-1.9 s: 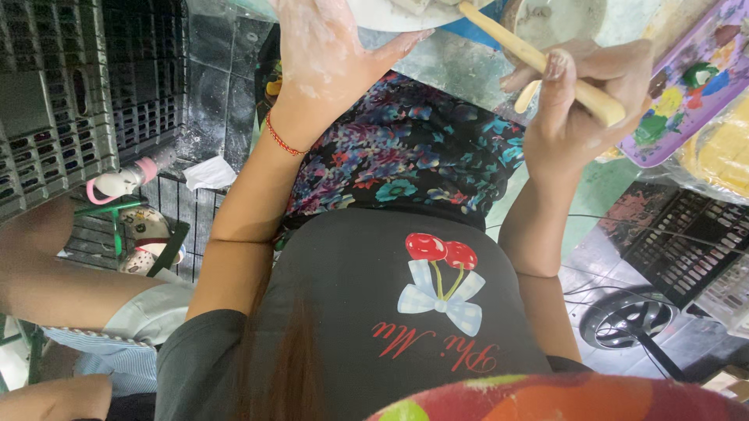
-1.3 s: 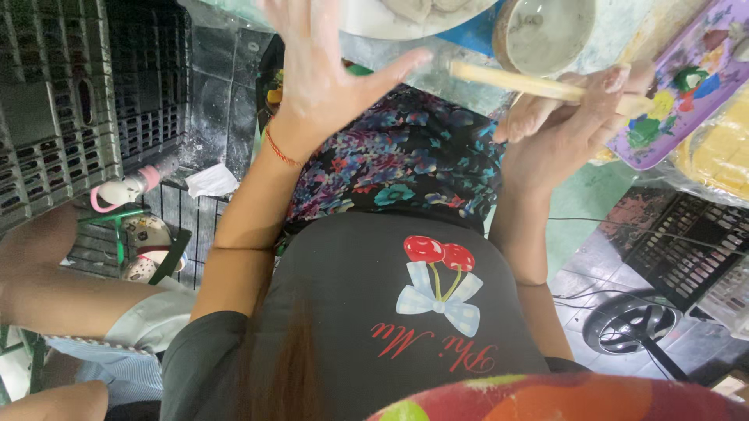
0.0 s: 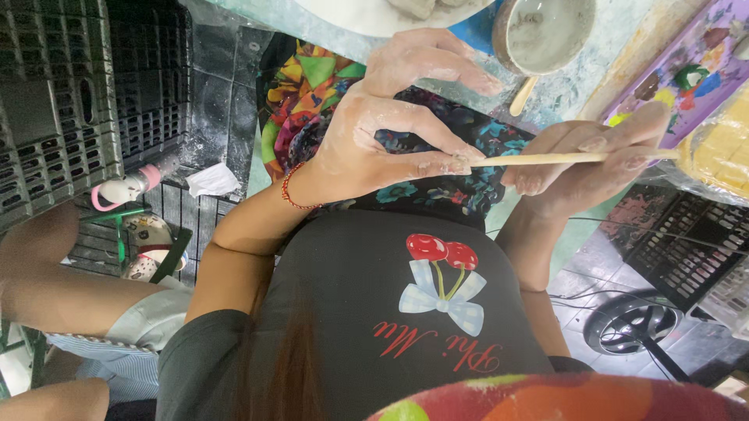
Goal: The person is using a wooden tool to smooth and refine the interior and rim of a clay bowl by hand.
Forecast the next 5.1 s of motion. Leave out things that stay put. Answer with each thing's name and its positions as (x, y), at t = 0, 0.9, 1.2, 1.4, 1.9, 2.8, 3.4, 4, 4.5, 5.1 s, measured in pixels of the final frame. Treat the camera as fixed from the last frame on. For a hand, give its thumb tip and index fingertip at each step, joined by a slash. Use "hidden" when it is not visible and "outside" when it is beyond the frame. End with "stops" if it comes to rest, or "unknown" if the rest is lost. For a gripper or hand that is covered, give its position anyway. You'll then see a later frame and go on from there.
wooden modeling tool with rounded tip: (571, 158) (572, 144) (567, 140) (567, 137) (510, 144) (562, 79) (537, 45) (550, 87) (545, 106) (549, 113)
left hand: (455, 182)/(465, 159) (401, 75)/(398, 49) (415, 73)/(391, 55) (412, 77)/(387, 47) (396, 89)/(439, 56) (411, 60)/outside (415, 46)/outside (418, 32)/outside (401, 31)/(420, 5) (401, 29)/outside
right hand: (648, 156)/(609, 141) (647, 139)/(599, 129) (640, 128)/(600, 129) (637, 126)/(598, 127) (529, 178)/(551, 155) (601, 80)/(602, 72) (572, 23)/(565, 35) (604, 80)/(593, 79) (596, 98)/(586, 100) (598, 106)/(587, 106)

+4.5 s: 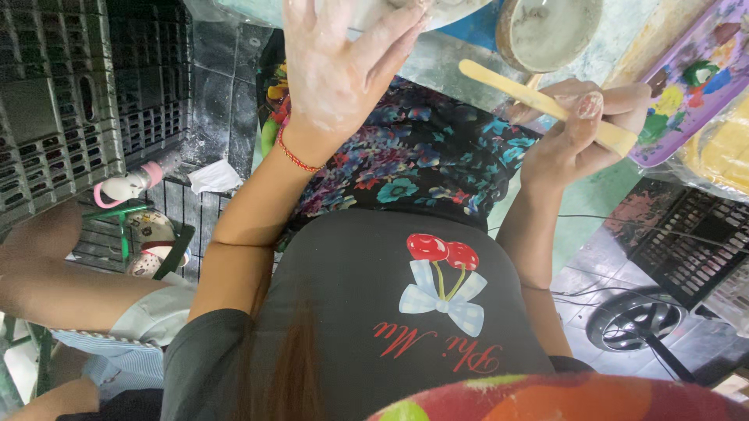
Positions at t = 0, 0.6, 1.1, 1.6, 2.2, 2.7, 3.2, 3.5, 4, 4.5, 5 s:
wooden modeling tool with rounded tip: (545, 105) (550, 112) (549, 118) (552, 118) (565, 118) (562, 119) (560, 117) (560, 118) (556, 118) (552, 120) (500, 65)
right hand: (598, 97)/(588, 99) (601, 105)/(589, 105) (596, 114)/(585, 110) (599, 111)/(591, 113) (619, 120)/(603, 116) (612, 117)/(604, 114) (612, 116)/(600, 113) (611, 116)/(597, 113) (606, 118)/(598, 109) (602, 117)/(593, 110) (516, 70)/(529, 72)

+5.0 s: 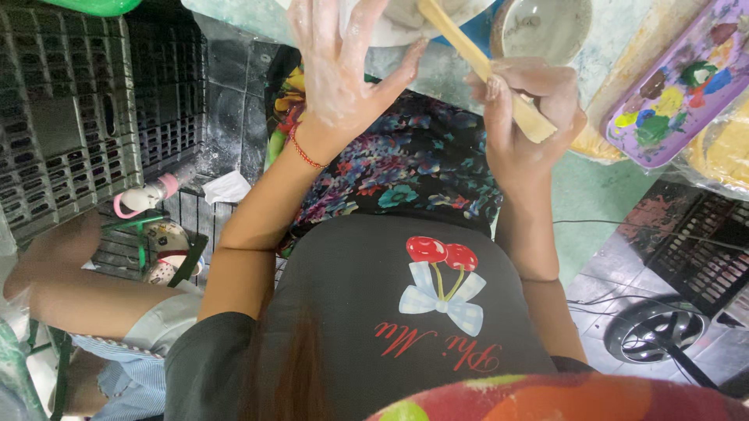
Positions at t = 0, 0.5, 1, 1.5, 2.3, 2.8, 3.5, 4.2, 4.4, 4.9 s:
wooden modeling tool with rounded tip: (486, 70) hidden hidden hidden hidden hidden hidden hidden hidden (553, 100)
left hand: (409, 49)/outside (411, 51)/outside (418, 51)/outside (418, 48)/outside (425, 47)/outside (421, 50)/outside (425, 48)/outside (425, 51)/outside (427, 50)/outside (420, 57)/outside
right hand: (501, 74)/(514, 77) (490, 91)/(507, 86) (480, 96)/(488, 91) (486, 99)/(495, 95) (463, 104)/(475, 98) (465, 105)/(476, 98) (465, 106)/(500, 96) (491, 99)/(514, 90) (498, 109)/(515, 100) (570, 124)/(576, 109)

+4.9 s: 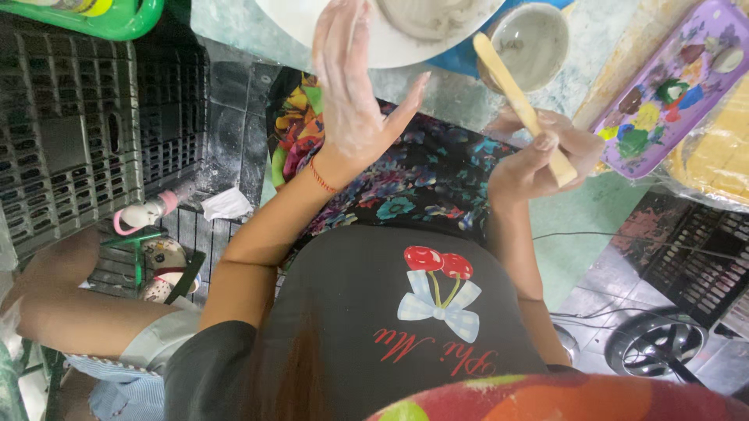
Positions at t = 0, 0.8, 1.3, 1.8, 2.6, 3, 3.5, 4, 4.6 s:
wooden modeling tool with rounded tip: (523, 110) (542, 109) (493, 65) stops
wooden modeling tool with angled blade: (514, 116) (514, 116) (514, 116) outside outside (738, 160) outside (686, 53) outside
gray clay bowl: (431, 9) (398, 25) (455, 20) outside outside stops
round white turntable: (380, 21) outside outside outside outside stops
left hand: (416, 74)/(360, 15) (412, 92)/outside (445, 103)/outside (460, 67)/outside (432, 47)/outside (424, 32)/outside (424, 26)/outside (424, 17)/outside (425, 22)/outside
right hand: (557, 134)/(563, 120) (569, 108)/(577, 108) (517, 127)/(543, 129) (612, 149)/(598, 150) (595, 168)/(572, 163) (575, 169)/(570, 166) (577, 143)/(577, 102) (529, 102)/(542, 60) (541, 42)/(527, 33)

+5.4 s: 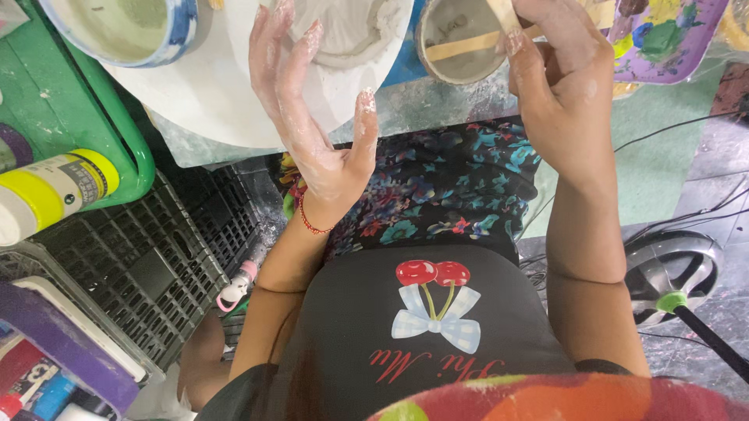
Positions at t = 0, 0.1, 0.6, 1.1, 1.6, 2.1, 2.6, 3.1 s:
right hand: (518, 34)/(506, 20) (514, 31)/(504, 20) (505, 31)/(505, 22) (509, 39)/(503, 20) (515, 36)/(496, 19) (515, 43)/(493, 9) (504, 33)/(497, 27) (507, 38)/(500, 26)

